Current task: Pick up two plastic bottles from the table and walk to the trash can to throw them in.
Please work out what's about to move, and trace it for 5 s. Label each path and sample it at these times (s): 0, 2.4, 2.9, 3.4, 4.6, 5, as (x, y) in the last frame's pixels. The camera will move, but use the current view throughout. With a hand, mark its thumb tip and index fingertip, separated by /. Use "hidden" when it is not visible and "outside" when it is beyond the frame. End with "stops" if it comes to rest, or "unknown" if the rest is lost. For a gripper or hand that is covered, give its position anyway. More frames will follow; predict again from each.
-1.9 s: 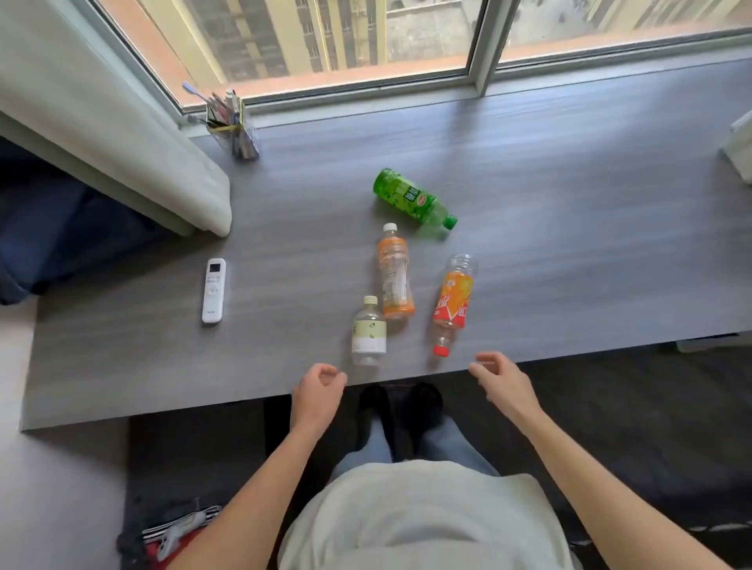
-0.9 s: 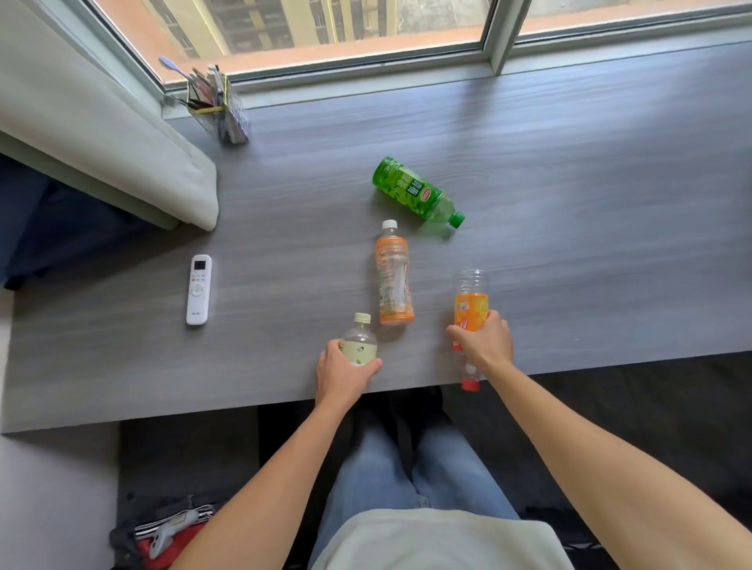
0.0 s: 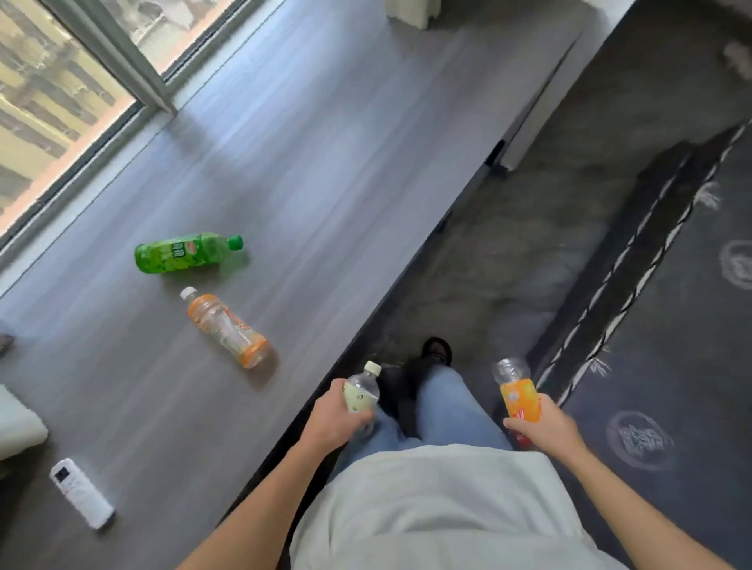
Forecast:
small clear bottle with pale green label: (361, 394) (670, 23) outside outside outside outside
red-capped bottle with orange label: (522, 407) outside outside outside outside outside
left hand: (372, 416)/(355, 392) (687, 32)/(647, 32) outside outside outside outside
right hand: (504, 424)/(523, 410) outside unknown

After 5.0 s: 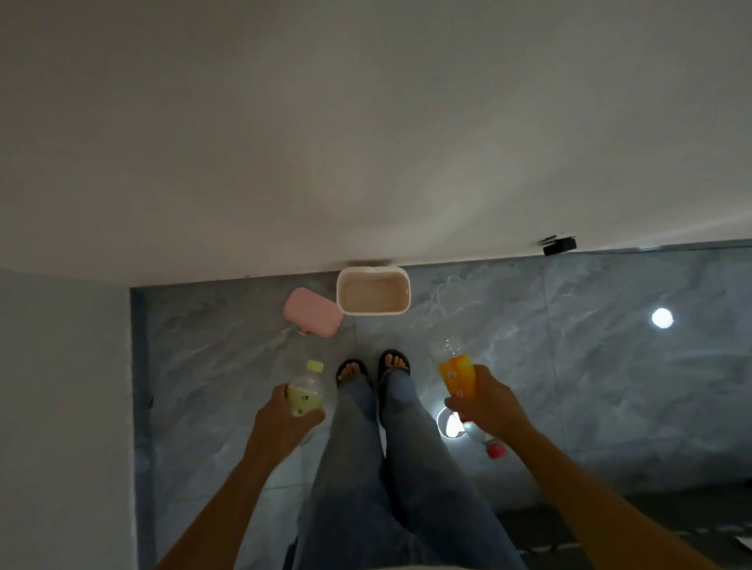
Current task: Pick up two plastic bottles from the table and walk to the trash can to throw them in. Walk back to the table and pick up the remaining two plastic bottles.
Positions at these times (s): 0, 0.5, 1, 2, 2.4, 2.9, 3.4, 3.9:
small clear bottle with pale green label: (305, 396) (340, 315) (346, 296) (371, 293) (374, 301) (366, 304) stops
red-capped bottle with orange label: (463, 389) (381, 289) (367, 293) stops
left hand: (326, 412)/(294, 390) (353, 322)/(337, 310) (357, 304)/(341, 289) (367, 302)/(368, 280) (370, 308)/(375, 287) (353, 315)/(356, 309) (325, 433)/(324, 429) (300, 536)/(300, 524)
right hand: (443, 399)/(465, 376) (383, 303)/(385, 281) (370, 299)/(366, 283) (394, 305)/(404, 287) (395, 306)/(401, 286) (393, 322)/(394, 306) (448, 418)/(442, 414) (468, 433)/(464, 430)

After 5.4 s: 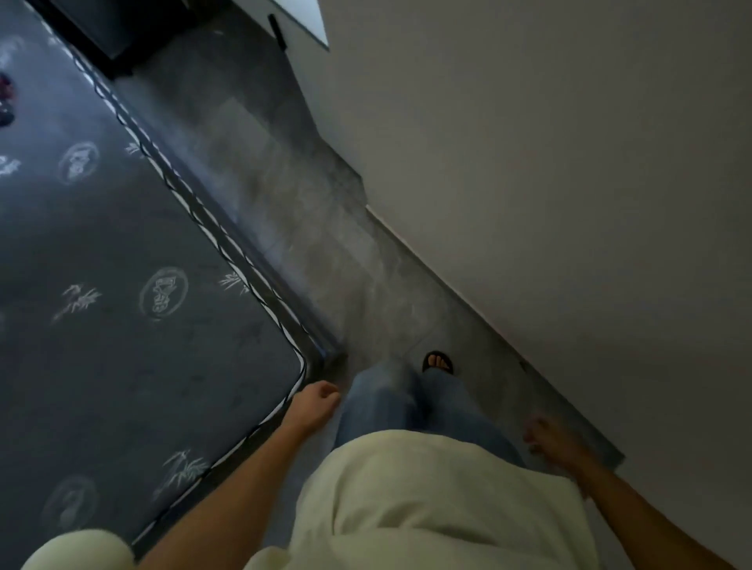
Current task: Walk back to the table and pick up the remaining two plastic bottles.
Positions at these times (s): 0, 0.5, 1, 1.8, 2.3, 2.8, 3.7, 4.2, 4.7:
left hand: (336, 398)/(340, 396) (288, 415)/(292, 415) (224, 228)/(232, 231) (150, 199)/(160, 207) (92, 60)/(99, 65) (82, 10)/(90, 18) outside outside outside
right hand: (531, 435)/(527, 445) (403, 244)/(400, 250) unknown

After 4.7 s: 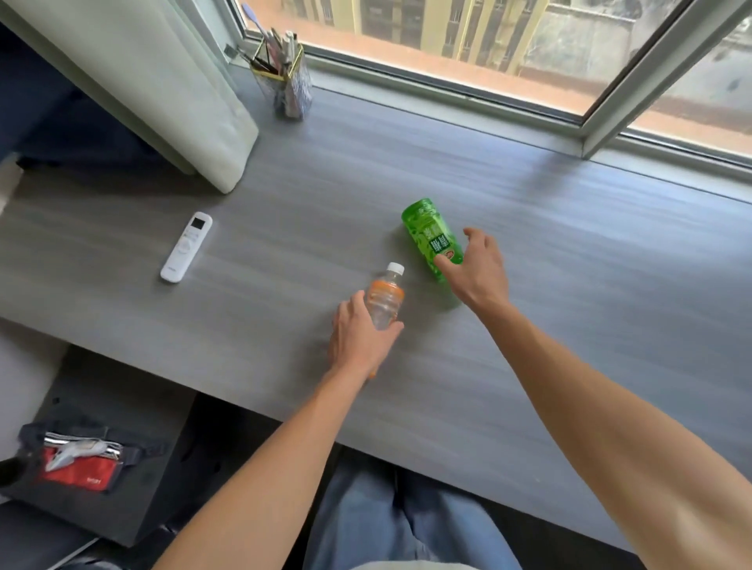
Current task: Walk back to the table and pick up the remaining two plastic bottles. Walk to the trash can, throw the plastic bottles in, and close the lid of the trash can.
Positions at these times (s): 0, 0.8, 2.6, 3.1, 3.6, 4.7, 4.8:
white-capped bottle with peach label: (380, 311) (364, 353) (561, 561) outside outside outside outside
green plastic bottle: (437, 242) (472, 349) outside outside outside outside outside
left hand: (402, 325)/(363, 295) (383, 369)/(362, 344) outside outside outside outside outside
right hand: (439, 257)/(466, 233) (454, 360)/(483, 350) outside outside outside outside outside

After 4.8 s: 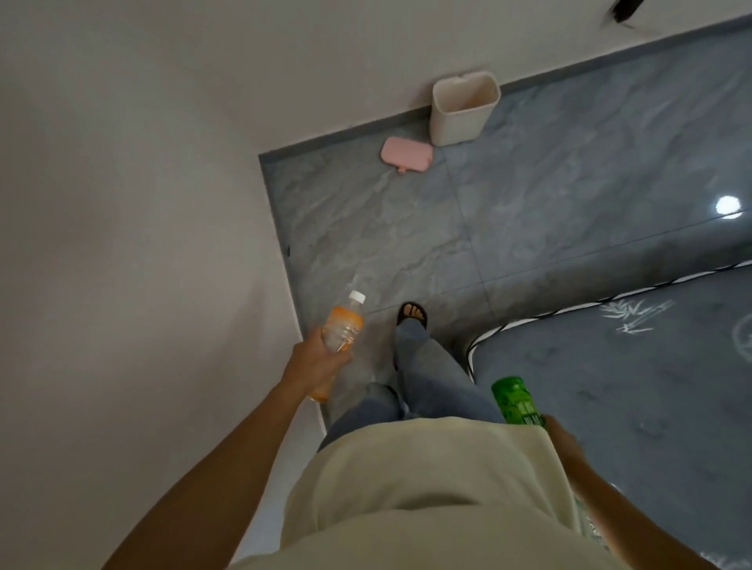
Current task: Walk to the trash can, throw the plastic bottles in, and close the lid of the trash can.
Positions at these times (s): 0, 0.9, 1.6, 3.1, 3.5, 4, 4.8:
white-capped bottle with peach label: (335, 347) (365, 172) (454, 81) (456, 82) (462, 103) (463, 115) (461, 113)
green plastic bottle: (522, 413) (545, 182) (615, 93) hidden (455, 107) stops
left hand: (352, 354)/(333, 339) (383, 174)/(364, 172) (475, 72)/(443, 79) (462, 88)/(454, 75) (463, 111)/(462, 94) (467, 117)/(462, 105) (404, 165)/(400, 161)
right hand: (517, 437)/(533, 429) (524, 171)/(546, 180) (603, 85)/(618, 91) (471, 98)/(468, 88) (484, 101)/(493, 77) (481, 101)/(492, 78) (429, 154)/(423, 151)

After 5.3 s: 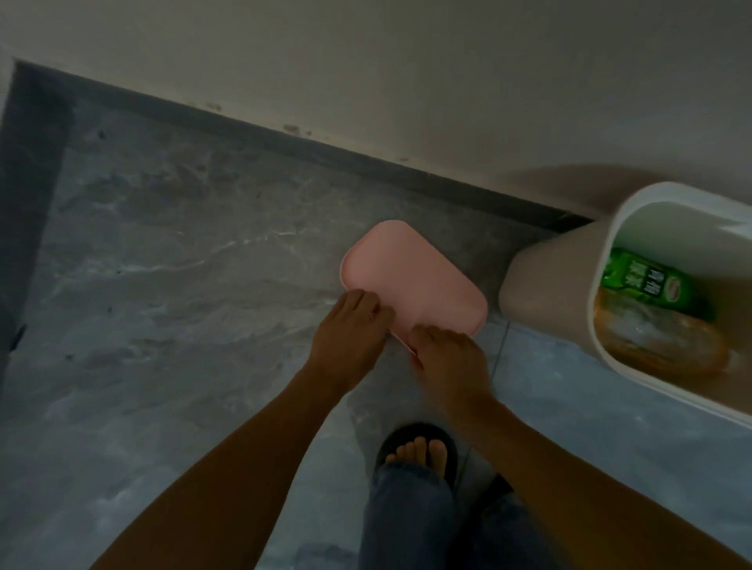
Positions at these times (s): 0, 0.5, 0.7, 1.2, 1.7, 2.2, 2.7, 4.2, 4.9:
pink trash can lid: (414, 287) (411, 323) (553, 387) hidden outside outside outside (746, 347) outside
left hand: (379, 334)/(380, 323) (355, 426)/(362, 389) (477, 521)/(462, 481) unknown
right hand: (415, 359)/(419, 353) (473, 476)/(466, 454) outside/(712, 547) unknown

